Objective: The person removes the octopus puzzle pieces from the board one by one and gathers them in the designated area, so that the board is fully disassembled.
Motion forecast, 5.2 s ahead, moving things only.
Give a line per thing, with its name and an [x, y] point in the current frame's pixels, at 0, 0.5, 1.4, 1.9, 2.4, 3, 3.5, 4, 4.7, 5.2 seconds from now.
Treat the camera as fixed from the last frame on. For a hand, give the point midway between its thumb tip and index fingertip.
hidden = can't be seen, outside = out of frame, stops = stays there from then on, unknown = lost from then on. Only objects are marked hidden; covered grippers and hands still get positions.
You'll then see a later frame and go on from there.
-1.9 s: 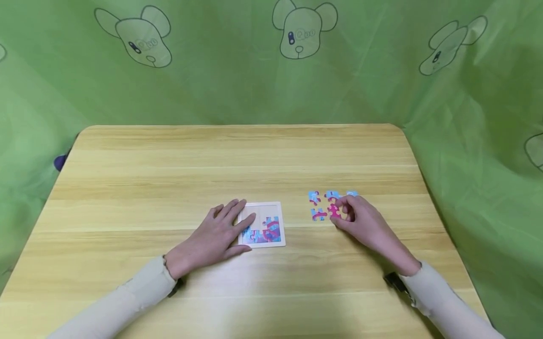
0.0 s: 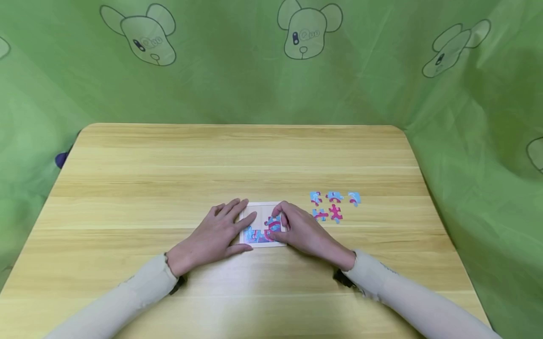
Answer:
blue puzzle piece with pink stripe: [274, 223] [274, 223] [283, 218] [305, 216] [339, 211] [353, 213] stops
right hand: [285, 226] [286, 224] [294, 220] [321, 214] [354, 211] [372, 213] [374, 212] [371, 213] [371, 211] [362, 206]

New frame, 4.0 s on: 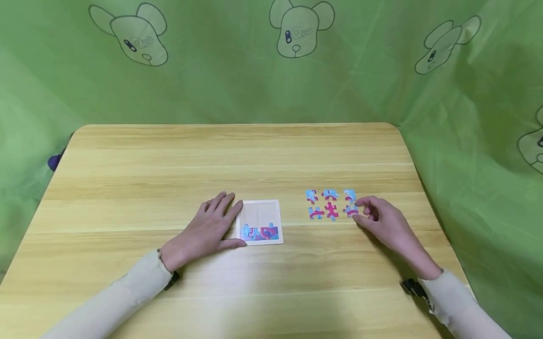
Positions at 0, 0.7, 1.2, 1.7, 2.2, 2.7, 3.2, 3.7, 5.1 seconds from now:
mostly blue corner puzzle piece: [246, 234] [246, 234] [246, 234] [246, 234] [246, 234] [246, 234] [246, 233] [246, 234] [315, 234]
right hand: [367, 210] [367, 208] [357, 203] [316, 204] [273, 222] [265, 228] [265, 231] [262, 227] [329, 225]

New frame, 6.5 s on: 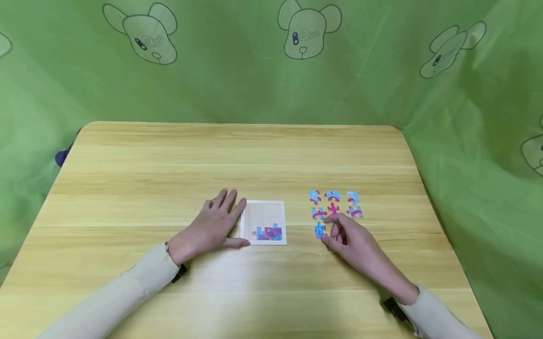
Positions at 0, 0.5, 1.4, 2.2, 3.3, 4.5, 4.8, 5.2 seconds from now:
blue and magenta edge puzzle piece: [261, 234] [261, 234] [262, 234] [271, 230] [339, 230] stops
right hand: [334, 228] [299, 230] [281, 233] [291, 228] [359, 228] [353, 230] [354, 229] [343, 224]

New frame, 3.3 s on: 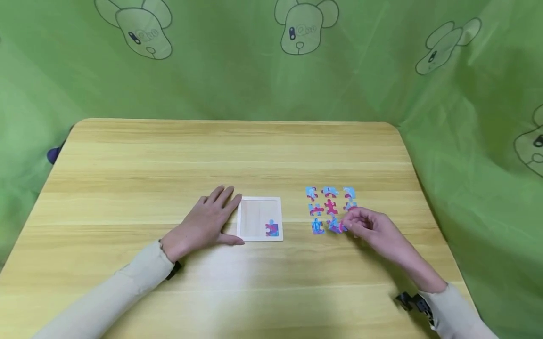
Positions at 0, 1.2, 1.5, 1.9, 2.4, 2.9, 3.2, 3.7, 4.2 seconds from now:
right hand: [356, 223] [350, 225] [351, 225] [339, 220] [305, 220] [288, 223] [286, 225] [287, 225] [292, 220]

